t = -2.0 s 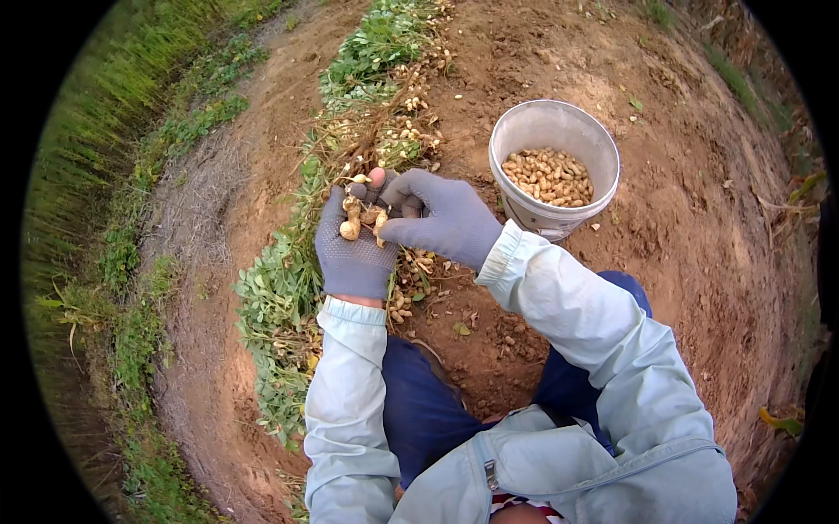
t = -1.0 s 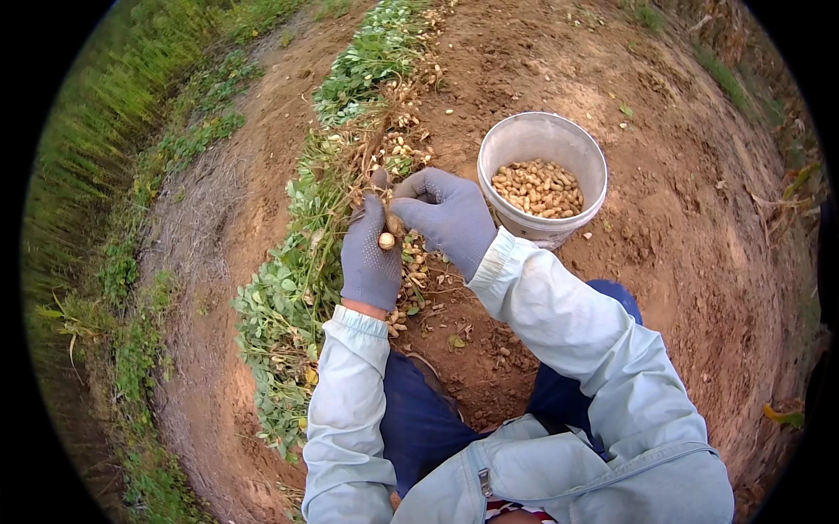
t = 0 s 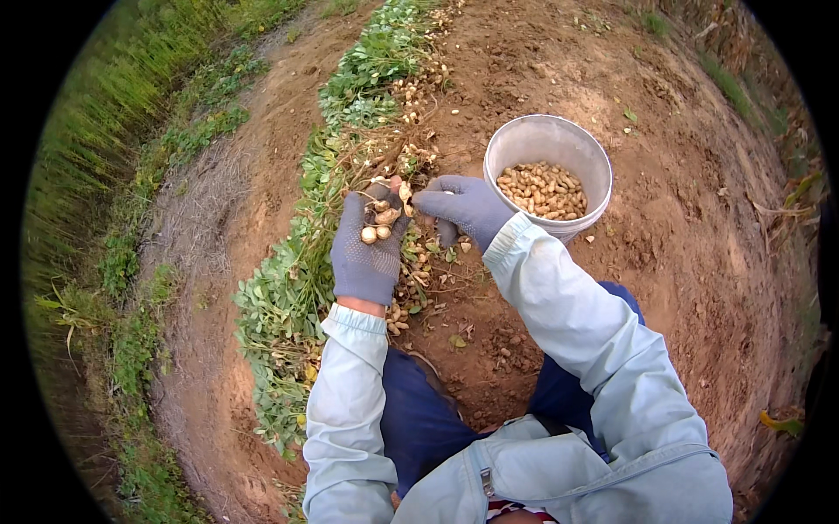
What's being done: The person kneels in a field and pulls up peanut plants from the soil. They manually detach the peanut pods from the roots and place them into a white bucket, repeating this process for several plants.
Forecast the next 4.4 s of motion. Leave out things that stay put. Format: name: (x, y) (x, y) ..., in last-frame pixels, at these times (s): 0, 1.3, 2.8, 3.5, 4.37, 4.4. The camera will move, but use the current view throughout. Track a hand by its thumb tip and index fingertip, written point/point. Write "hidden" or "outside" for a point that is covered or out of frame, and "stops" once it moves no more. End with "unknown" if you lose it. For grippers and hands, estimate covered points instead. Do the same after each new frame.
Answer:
leafy peanut plant with roots: (336, 212) (337, 216) (363, 219) (322, 188) outside outside
left hand: (352, 194)/(381, 186) (340, 201)/(374, 186) (346, 208)/(365, 221) (318, 243)/(330, 231) outside outside
right hand: (417, 198)/(416, 206) (426, 208)/(431, 192) (485, 174)/(487, 149) (414, 316)/(387, 311) (475, 219)/(466, 213) (474, 221)/(465, 216)

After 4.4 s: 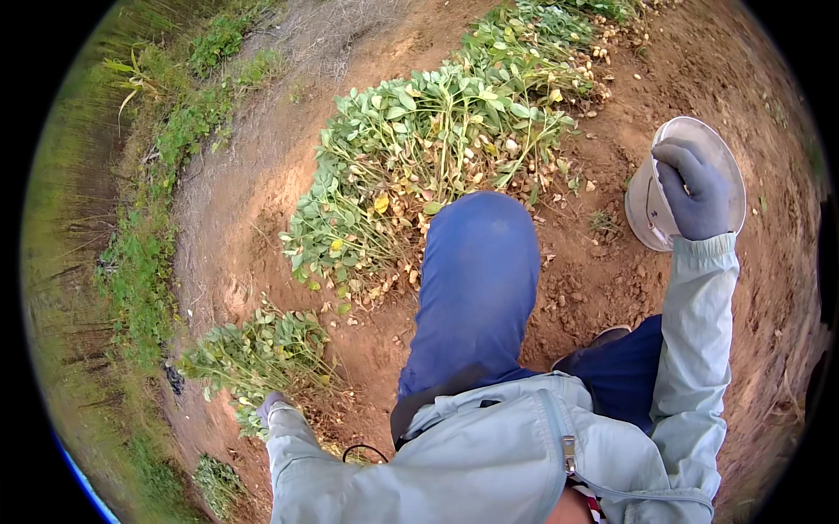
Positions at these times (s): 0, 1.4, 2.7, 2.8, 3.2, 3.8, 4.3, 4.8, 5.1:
long-stemmed peanut plant: hidden (325, 104) (475, 39) (478, 46) (485, 53) (461, 51) (528, 42) (527, 50) (485, 52)
left hand: (273, 377)/(261, 379) (404, 133)/(405, 128) (544, 85)/(533, 85) (540, 85)/(533, 88) (534, 123)/(527, 104) (534, 97)/(533, 96) (568, 90)/(560, 94) (578, 89)/(529, 82) (538, 70)/(495, 83)
right hand: (666, 163)/(663, 153) (630, 190)/(629, 183) (583, 137)/(584, 133) (579, 139)/(580, 133) (579, 142)/(585, 146) (600, 124)/(605, 111) (585, 131)/(592, 121) (585, 131)/(590, 119) (655, 123)/(658, 117)

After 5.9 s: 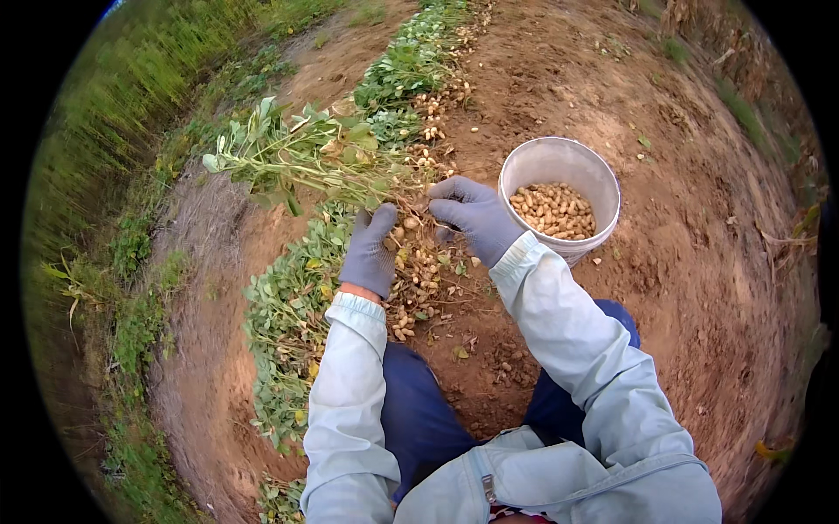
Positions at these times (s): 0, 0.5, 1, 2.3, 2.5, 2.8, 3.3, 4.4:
long-stemmed peanut plant: (321, 164) (306, 226) (309, 266) (294, 267) (296, 263) (313, 272) (315, 263) (318, 248)
left hand: (386, 207)/(388, 200) (386, 213)/(401, 207) (368, 198)/(377, 197) (401, 211)/(395, 210) (379, 204)/(386, 207) (355, 203)/(376, 208) (372, 202)/(396, 205) (397, 204)/(409, 218)
right hand: (431, 206)/(428, 200) (432, 188)/(428, 189) (417, 223)/(421, 211) (416, 227)/(426, 214) (430, 220)/(435, 212) (490, 189)/(498, 180) (410, 229)/(414, 227) (427, 223)/(424, 213)

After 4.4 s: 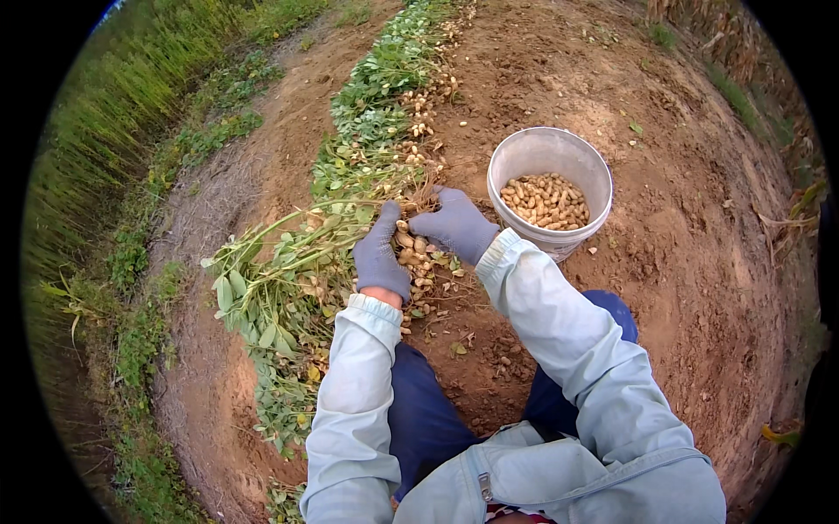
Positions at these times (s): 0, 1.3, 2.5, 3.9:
left hand: (385, 203)/(398, 217) (353, 206)/(373, 215) (359, 205)/(373, 209) (385, 200)/(393, 208)
right hand: (415, 221)/(412, 211) (402, 225)/(400, 211) (398, 221)/(408, 225) (396, 224)/(410, 229)

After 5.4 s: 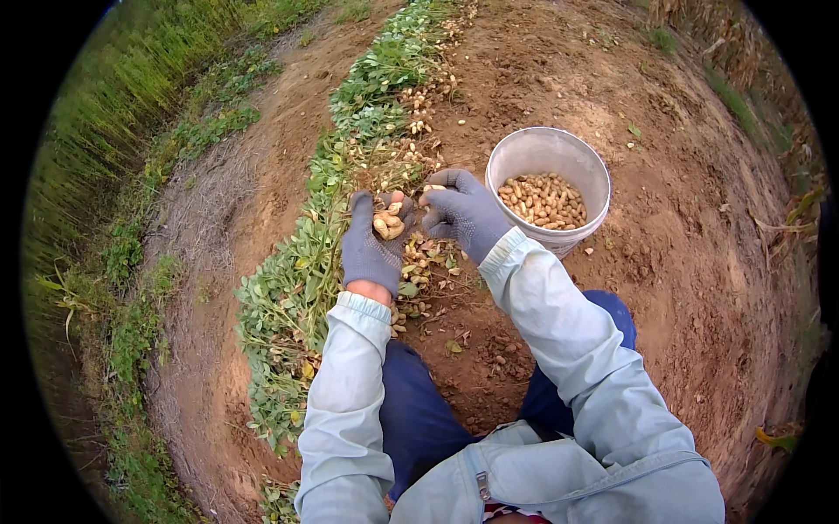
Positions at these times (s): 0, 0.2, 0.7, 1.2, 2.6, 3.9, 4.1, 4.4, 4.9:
long-stemmed peanut plant: (328, 249) (328, 249) (325, 252) (329, 250) (336, 246) (218, 444) (267, 502) (291, 510) (291, 510)
left hand: (358, 197)/(379, 196) (366, 197)/(379, 193) (351, 199)/(375, 205) (362, 198)/(379, 204) (371, 196)/(391, 199) (284, 431)/(280, 450) (330, 489)/(323, 504) (354, 460)/(340, 464) (337, 388)/(345, 398)
right hand: (423, 186)/(424, 194) (402, 205)/(406, 218) (412, 207)/(411, 204) (385, 238)/(391, 231) (397, 245)/(401, 230) (512, 204)/(510, 189) (511, 214)/(507, 200) (508, 224)/(506, 214) (516, 232)/(515, 221)

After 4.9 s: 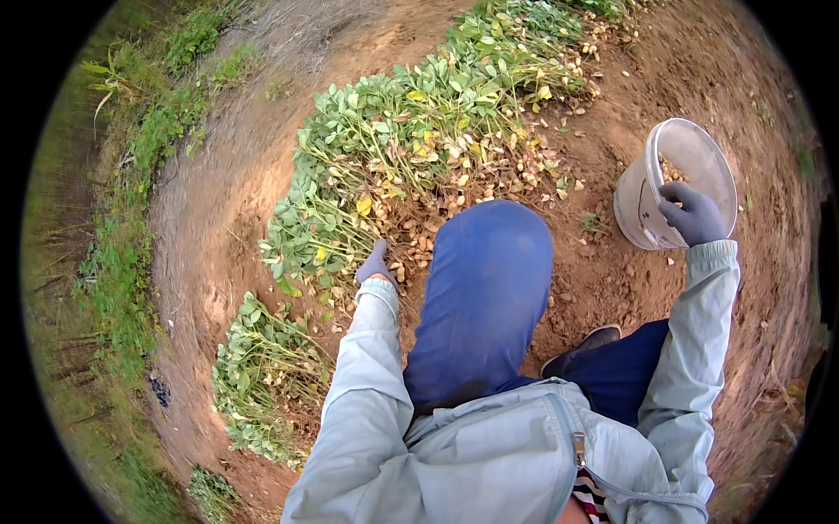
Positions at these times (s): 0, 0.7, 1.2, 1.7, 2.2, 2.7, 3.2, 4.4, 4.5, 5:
bushy peanut plant with pods: (328, 252) (277, 188) (431, 45) (470, 66) (495, 73) (508, 98) (542, 130) (542, 131) (544, 137) (551, 142)
left hand: (379, 240)/(380, 254) (312, 190)/(318, 184) (468, 65)/(478, 67) (519, 62)/(523, 75) (540, 72)/(542, 80) (522, 92)/(516, 111) (555, 151)/(554, 99) (569, 141)/(559, 118) (569, 144)/(563, 120) (565, 154)/(565, 126)
right hand: (666, 205)/(666, 196) (658, 202)/(657, 191) (620, 172)/(617, 150) (601, 144)/(614, 118) (567, 138)/(586, 135) (591, 131)/(587, 143) (592, 150)/(587, 156) (647, 171)/(658, 148) (680, 166)/(692, 146) (606, 161)/(606, 142)

